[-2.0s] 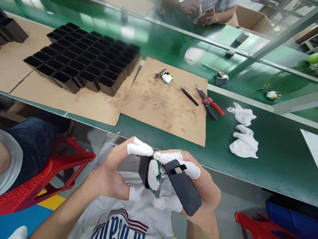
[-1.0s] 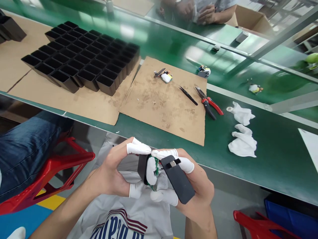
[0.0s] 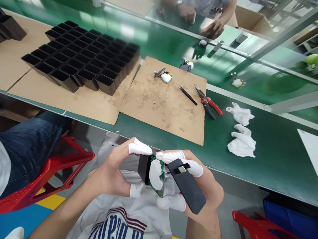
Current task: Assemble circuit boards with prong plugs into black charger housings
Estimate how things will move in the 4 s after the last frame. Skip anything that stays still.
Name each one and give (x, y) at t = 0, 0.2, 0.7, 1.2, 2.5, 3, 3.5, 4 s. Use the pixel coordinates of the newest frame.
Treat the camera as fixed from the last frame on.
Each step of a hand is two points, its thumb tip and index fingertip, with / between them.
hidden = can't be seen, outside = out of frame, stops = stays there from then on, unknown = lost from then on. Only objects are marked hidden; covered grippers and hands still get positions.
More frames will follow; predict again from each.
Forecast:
green circuit board with black prong plug: (158, 175) (158, 175) (155, 172) (155, 172) (152, 171) (149, 165) (154, 172) (152, 171)
left hand: (151, 187)/(153, 156) (149, 183)/(153, 158) (152, 191)/(152, 156) (153, 192)/(152, 156) (154, 190)/(152, 157) (147, 180)/(149, 152) (146, 179)/(150, 154) (148, 184)/(152, 154)
right hand: (156, 185)/(180, 163) (153, 189)/(172, 162) (154, 180)/(161, 162) (154, 177)/(158, 159) (148, 182)/(153, 159) (142, 184)/(152, 156) (150, 197)/(160, 157) (145, 192)/(156, 158)

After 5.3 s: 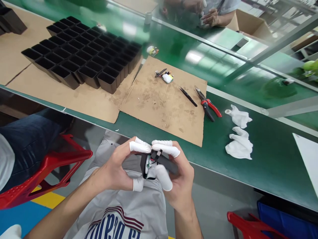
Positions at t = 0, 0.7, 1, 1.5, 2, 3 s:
black charger housing: (145, 165) (188, 98) (189, 79) (189, 87) (187, 87) (187, 96)
green circuit board with black prong plug: (151, 166) (191, 98) (189, 81) (194, 87) (193, 86) (191, 98)
left hand: (147, 177)/(151, 155) (177, 111)/(192, 85) (184, 94)/(190, 69) (183, 102)/(191, 77) (181, 101)/(189, 75) (179, 110)/(191, 86)
right hand: (150, 165)/(152, 149) (207, 94)/(204, 81) (193, 95)/(203, 87) (189, 97)/(195, 87) (189, 96)/(194, 85) (179, 102)/(190, 85)

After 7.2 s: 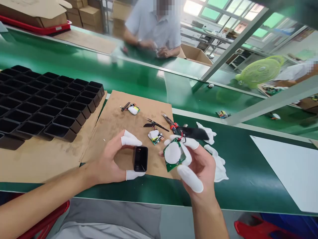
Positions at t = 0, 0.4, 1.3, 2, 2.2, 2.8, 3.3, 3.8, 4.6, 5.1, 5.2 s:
black charger housing: (141, 159) (139, 152) (137, 154) (136, 155) (136, 155) (137, 155) (137, 156) (137, 155) (137, 153) (136, 161) (129, 172)
green circuit board with black prong plug: (174, 155) (166, 145) (148, 155) (145, 154) (145, 155) (151, 158) (146, 156) (145, 155) (145, 154) (142, 162) (135, 171)
left hand: (143, 170)/(141, 147) (144, 169)/(141, 142) (144, 166)/(146, 142) (145, 167)/(145, 143) (146, 168)/(146, 143) (145, 167)/(146, 143) (144, 166)/(145, 144) (145, 167)/(145, 145) (147, 167)/(144, 145) (143, 174)/(144, 150) (136, 184)/(140, 162)
right hand: (171, 167)/(173, 141) (163, 162)/(165, 129) (144, 169)/(150, 144) (138, 169)/(148, 147) (138, 169)/(148, 146) (150, 168)/(155, 147) (148, 166)/(149, 146) (147, 163)/(148, 146) (137, 166)/(142, 143) (129, 174)/(138, 145) (121, 189)/(132, 159)

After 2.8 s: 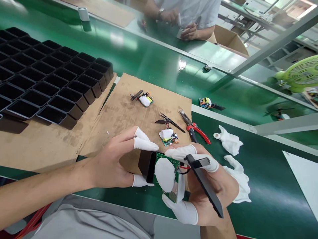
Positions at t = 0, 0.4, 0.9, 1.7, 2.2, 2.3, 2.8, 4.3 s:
black charger housing: (147, 166) (145, 165) (146, 165) (147, 162) (146, 175) (134, 187) (87, 221) (86, 231)
green circuit board with black prong plug: (167, 175) (160, 171) (158, 170) (156, 165) (152, 178) (142, 191) outside outside
left hand: (154, 179)/(159, 151) (153, 177)/(158, 152) (153, 179)/(158, 153) (156, 181)/(157, 153) (151, 192)/(158, 162) (140, 204)/(150, 179) (91, 229)/(92, 197) (96, 232)/(95, 218)
right hand: (161, 186)/(176, 164) (158, 181)/(169, 163) (158, 177)/(167, 163) (144, 177)/(155, 151) (132, 189)/(150, 155) (120, 208)/(140, 174) unknown

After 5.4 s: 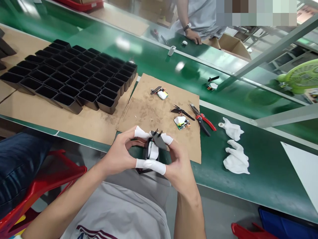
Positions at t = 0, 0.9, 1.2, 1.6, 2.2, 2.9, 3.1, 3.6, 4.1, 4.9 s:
black charger housing: (148, 154) (151, 146) (148, 149) (135, 121) (128, 119) stops
green circuit board with black prong plug: (153, 151) (154, 147) (153, 150) (185, 139) (177, 140) (180, 141) (181, 141) (184, 142) (211, 176) (207, 198)
black charger housing: (106, 104) (106, 104) (106, 104) (106, 104) (111, 104) (119, 103) (138, 106) (149, 120) (165, 166) (160, 178)
black charger housing: (110, 95) (110, 95) (110, 95) (110, 95) (116, 94) (123, 92) (145, 97) (159, 118) (156, 117) (156, 117)
black charger housing: (114, 88) (114, 88) (114, 88) (114, 88) (128, 89) (147, 89) (153, 89) (169, 117) (165, 116) (165, 116)
left hand: (159, 171)/(154, 142) (156, 158)/(156, 137) (159, 162)/(156, 141) (139, 131)/(137, 114) (104, 104)/(110, 95) (108, 89)/(119, 88) (130, 91)/(142, 94) (151, 123)/(149, 111) (164, 180)/(181, 150) (165, 196)/(170, 157)
right hand: (140, 160)/(148, 138) (163, 142)/(159, 136) (145, 162)/(154, 138) (181, 144)/(197, 133) (175, 148)/(185, 138) (175, 147)/(187, 137) (175, 147)/(188, 137) (176, 146)/(190, 138) (235, 171)/(214, 154) (211, 168)/(208, 173)

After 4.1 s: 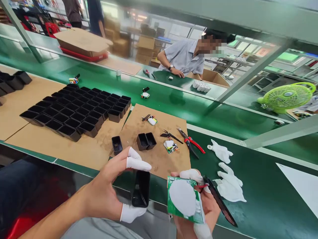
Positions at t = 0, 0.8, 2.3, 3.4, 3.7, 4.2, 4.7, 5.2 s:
green circuit board with black prong plug: (184, 199) (174, 218) (174, 213) (155, 207) (153, 206) (149, 202) (148, 200) (152, 201)
black charger housing: (141, 189) (135, 199) (129, 185) (142, 199) (140, 198) (139, 197) (139, 196) (139, 194)
left hand: (141, 203)/(151, 172) (140, 220)/(140, 178) (135, 188)/(122, 175) (143, 210)/(150, 180) stops
right hand: (200, 191)/(188, 176) (174, 188)/(179, 194) outside/(183, 194) outside/(165, 192) (141, 236)/(159, 193) (138, 227)/(157, 191) (136, 223)/(154, 188) (146, 229)/(161, 188)

